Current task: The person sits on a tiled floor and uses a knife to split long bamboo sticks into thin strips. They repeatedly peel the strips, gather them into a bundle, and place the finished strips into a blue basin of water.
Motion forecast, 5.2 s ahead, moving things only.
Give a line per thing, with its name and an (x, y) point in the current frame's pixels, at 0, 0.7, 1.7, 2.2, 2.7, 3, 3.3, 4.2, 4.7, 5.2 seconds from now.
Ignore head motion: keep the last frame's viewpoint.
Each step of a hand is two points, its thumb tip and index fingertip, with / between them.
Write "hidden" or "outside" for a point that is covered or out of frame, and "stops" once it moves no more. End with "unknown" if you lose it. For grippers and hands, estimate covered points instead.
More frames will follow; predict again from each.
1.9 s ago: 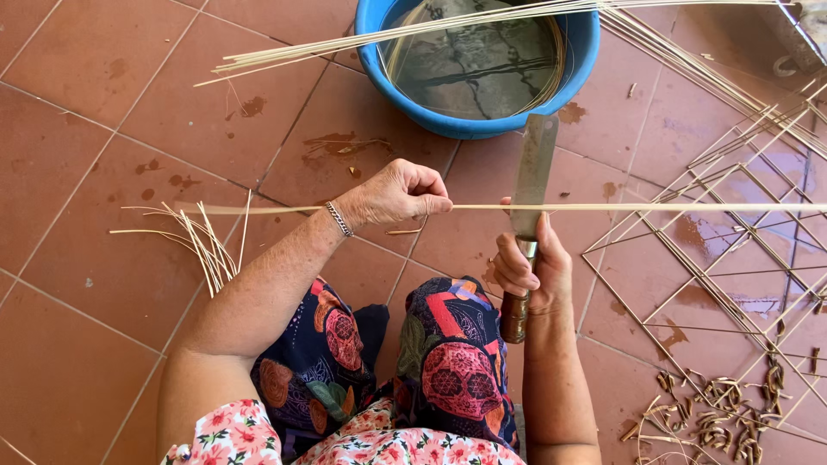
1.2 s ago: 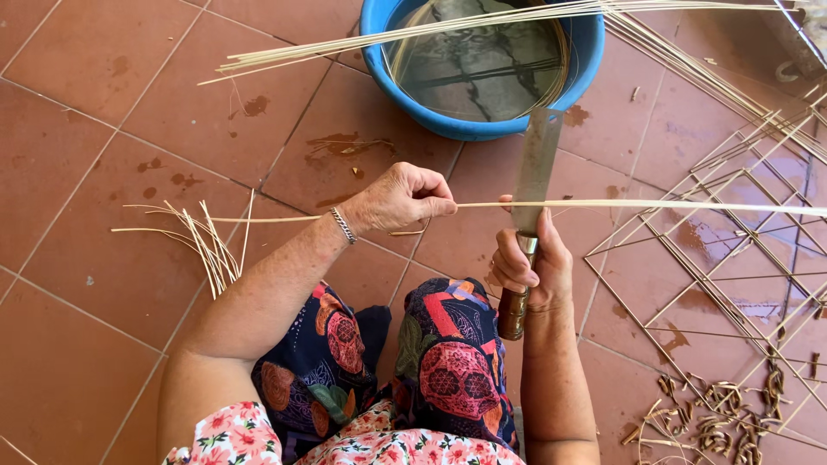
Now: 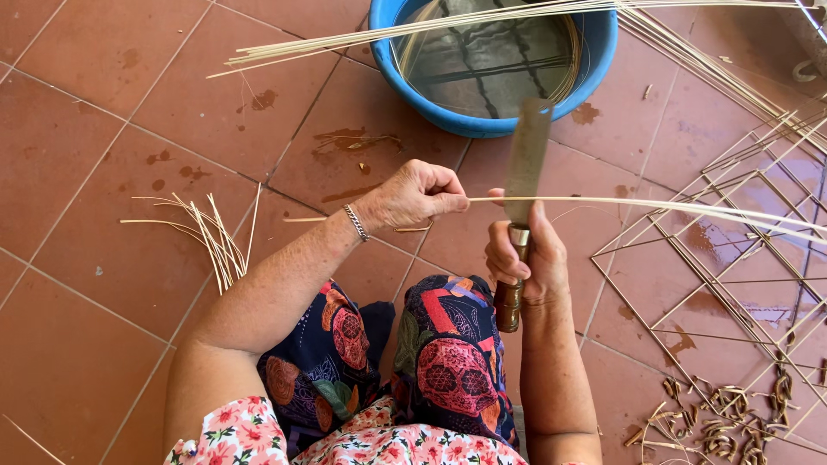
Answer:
broad knife with wooden handle: (521, 213) (512, 212) (476, 234) (451, 248) (493, 259) (559, 235) (547, 227) (548, 238) (522, 251) (511, 262)
long flat bamboo strip: (562, 198) (574, 196) (565, 191) (601, 143) (381, 145) (482, 166) (444, 151) (391, 154) (245, 298) (282, 275)
thin peeled bamboo strip: hidden hidden hidden hidden hidden (570, 137) (515, 122) (447, 125) (301, 291) (283, 292)
left hand: (464, 203)/(459, 210) (468, 203)/(463, 211) (528, 199)/(522, 198) (567, 158)/(558, 160) (509, 103)/(508, 107) (398, 168)/(397, 171) (362, 168)/(364, 171) (312, 174)/(312, 178) (116, 355)/(116, 360) (253, 288)/(249, 285)
right hand: (544, 200)/(495, 192) (535, 198)/(484, 196) (480, 214)/(472, 230) (448, 237)/(441, 241) (490, 259)/(486, 252) (554, 241)/(550, 234) (540, 226)/(544, 221) (542, 235)/(541, 230) (519, 254)/(521, 265) (505, 268)/(500, 256)

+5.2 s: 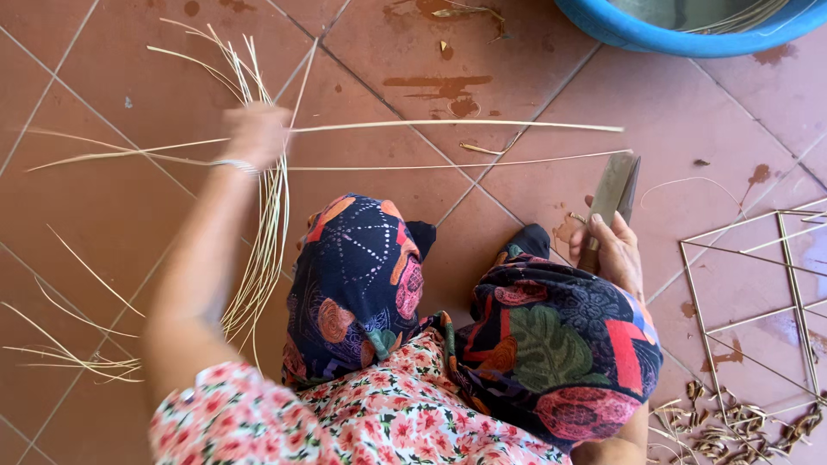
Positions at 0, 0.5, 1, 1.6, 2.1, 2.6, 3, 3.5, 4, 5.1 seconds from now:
broad knife with wooden handle: (603, 213) (617, 204) (663, 201) (717, 300) (759, 344) (651, 314) (711, 344) (711, 365) (711, 370) (714, 380)
long flat bamboo strip: (323, 128) (333, 109) (364, 83) (401, 142) (429, 156) (418, 140) (407, 213) (444, 211) stops
thin peeled bamboo strip: (336, 168) (428, 276) stops
left hand: (288, 133)/(284, 127) (420, 129)/(420, 108) (451, 104)/(446, 102) (550, 195)/(542, 175) (621, 232)/(615, 222) (640, 274)/(650, 259) (645, 260)/(641, 258) (677, 302)/(681, 296) (681, 313)/(674, 308) (689, 328)/(677, 319)
right hand: (595, 218)/(591, 200) (619, 208)/(602, 207) (674, 209)/(655, 190) (748, 312)/(715, 260) (800, 361)/(768, 296) (681, 324)/(665, 276) (780, 351)/(734, 284) (769, 389)/(707, 298) (761, 389)/(702, 307) (766, 402)/(701, 321)

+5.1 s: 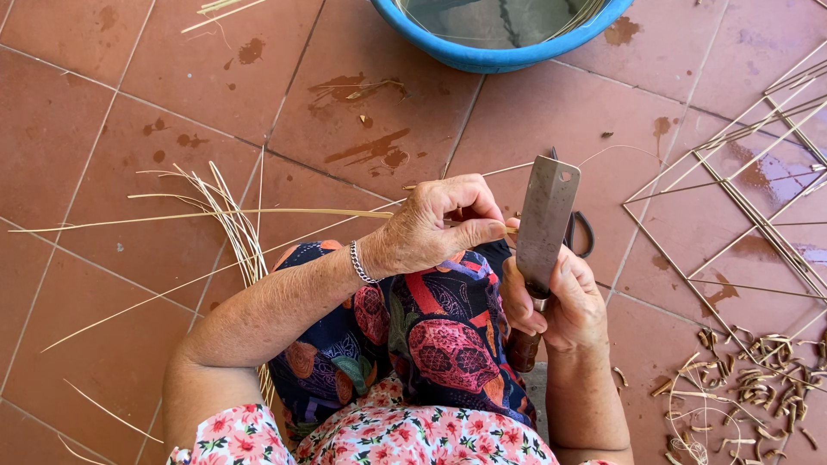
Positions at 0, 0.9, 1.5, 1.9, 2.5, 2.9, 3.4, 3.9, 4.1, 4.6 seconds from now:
broad knife with wooden handle: (536, 262) (530, 261) (538, 259) (526, 255) (539, 248) (511, 245) (499, 244) (531, 210) (556, 203) (617, 200)
long flat bamboo strip: (271, 211) (270, 203) (268, 197) (269, 202) (275, 216) (290, 227) (282, 229) (309, 239) (351, 222) (382, 212)
left hand: (500, 231)/(494, 229) (504, 237)/(488, 235) (487, 229)/(478, 229) (494, 232)/(482, 233) (477, 224)/(474, 224) (491, 222)/(486, 223) (522, 210)/(525, 189) (474, 152)/(473, 148) (396, 98)/(410, 105) (177, 19)/(218, 21)
right hand: (569, 260)/(514, 223) (558, 255)/(511, 233) (570, 256)/(504, 217) (553, 248)/(502, 223) (571, 233)/(503, 210) (542, 224)/(497, 220) (514, 207)/(486, 219) (561, 173)/(514, 171) (585, 166)/(543, 165) (655, 169)/(613, 156)

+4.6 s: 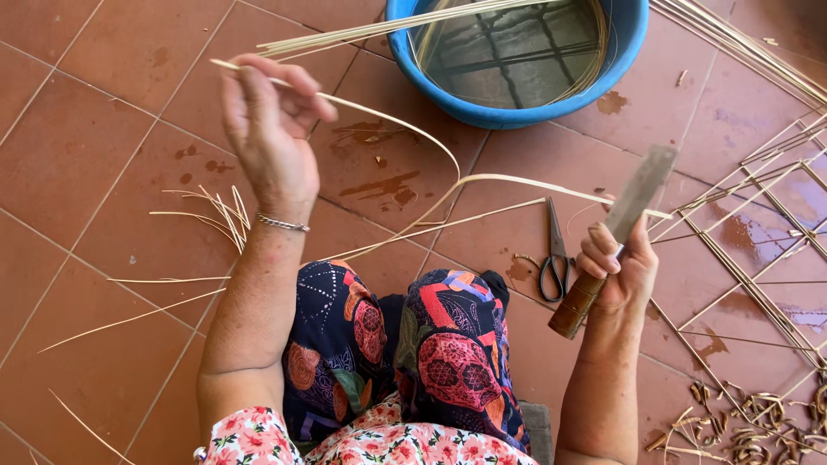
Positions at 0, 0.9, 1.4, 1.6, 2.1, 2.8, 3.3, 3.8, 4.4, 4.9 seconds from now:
broad knife with wooden handle: (614, 236) (517, 230) (565, 207) (579, 207) (617, 201) (520, 208) (502, 231) (562, 186) (548, 177) (557, 163)
long flat bamboo strip: (401, 235) (531, 173) (475, 212) (469, 211) (476, 157) (511, 186) (511, 175) (541, 172) (531, 162) (518, 149)
left hand: (254, 67)/(283, 70) (538, 188)/(531, 162) (507, 135)/(508, 137) (442, 95)/(455, 103) (266, 59)/(288, 61) (381, 86)/(402, 88) (515, 167)/(504, 152) (503, 149)/(510, 155) (502, 135)/(519, 144) (430, 116)/(451, 126)
right hand: (647, 210)/(608, 197) (523, 186)/(509, 199) (587, 171)/(554, 183) (604, 171)/(570, 181) (649, 169)/(616, 174) (531, 178)/(509, 184) (501, 179)/(490, 196) (580, 154)/(549, 166) (559, 151)/(542, 165) (578, 135)/(548, 150)

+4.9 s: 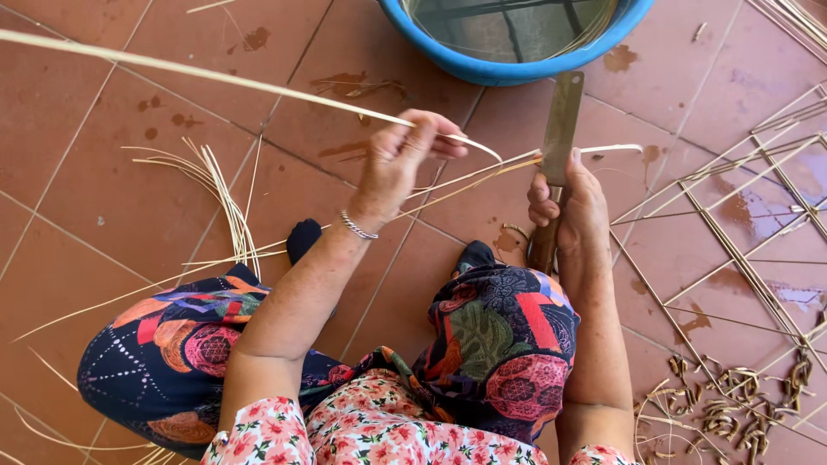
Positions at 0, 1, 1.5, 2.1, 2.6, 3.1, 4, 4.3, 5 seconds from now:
broad knife with wooden handle: (554, 174) (560, 179) (532, 215) outside outside (597, 350) (625, 311) (493, 301) (531, 247)
long flat bamboo strip: (517, 160) (475, 171) (513, 190) outside outside (527, 337) (521, 272) (588, 282) (600, 207)
left hand: (425, 118)/(447, 131) (445, 178)/(446, 176) (492, 186)/(484, 185) outside (372, 464)/(369, 463) (426, 361)/(415, 344) (422, 275)/(412, 264) (454, 276)/(431, 264) (448, 247)/(433, 236)
right hand: (580, 147)/(547, 159) (590, 153)/(549, 153) (558, 190)/(514, 184) outside outside (654, 343)/(569, 310) (655, 303)/(572, 240) (517, 295)/(464, 260) (563, 226)/(506, 212)

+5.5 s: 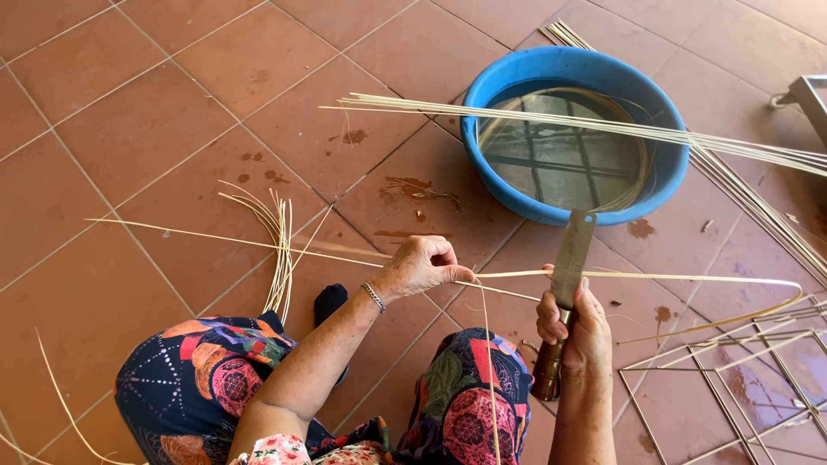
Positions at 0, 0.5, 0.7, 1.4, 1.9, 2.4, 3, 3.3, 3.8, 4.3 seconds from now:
broad knife with wooden handle: (561, 300) (562, 300) (563, 302) (579, 302) (576, 298) (522, 290) (527, 326) (520, 351) (505, 404) (566, 344)
long flat bamboo strip: (607, 275) (629, 274) (638, 271) (635, 274) (626, 211) (610, 221) (619, 302) (648, 386) (627, 368) (526, 332)
left hand: (469, 280)/(449, 272) (459, 273)/(457, 272) (458, 274)/(458, 274) (443, 263)/(442, 263) (455, 253)/(455, 254) (488, 266)/(486, 271) (502, 321)/(489, 318) (433, 424)/(451, 411) (458, 374)/(450, 352) (475, 337)/(468, 324)
right hand: (588, 279)/(550, 267) (588, 278)/(556, 268) (587, 278)/(556, 270) (602, 279)/(574, 271) (601, 276)/(563, 259) (535, 274)/(507, 265) (566, 344)/(527, 341) (536, 461)/(485, 442) (572, 434)/(513, 421) (608, 334)/(548, 309)

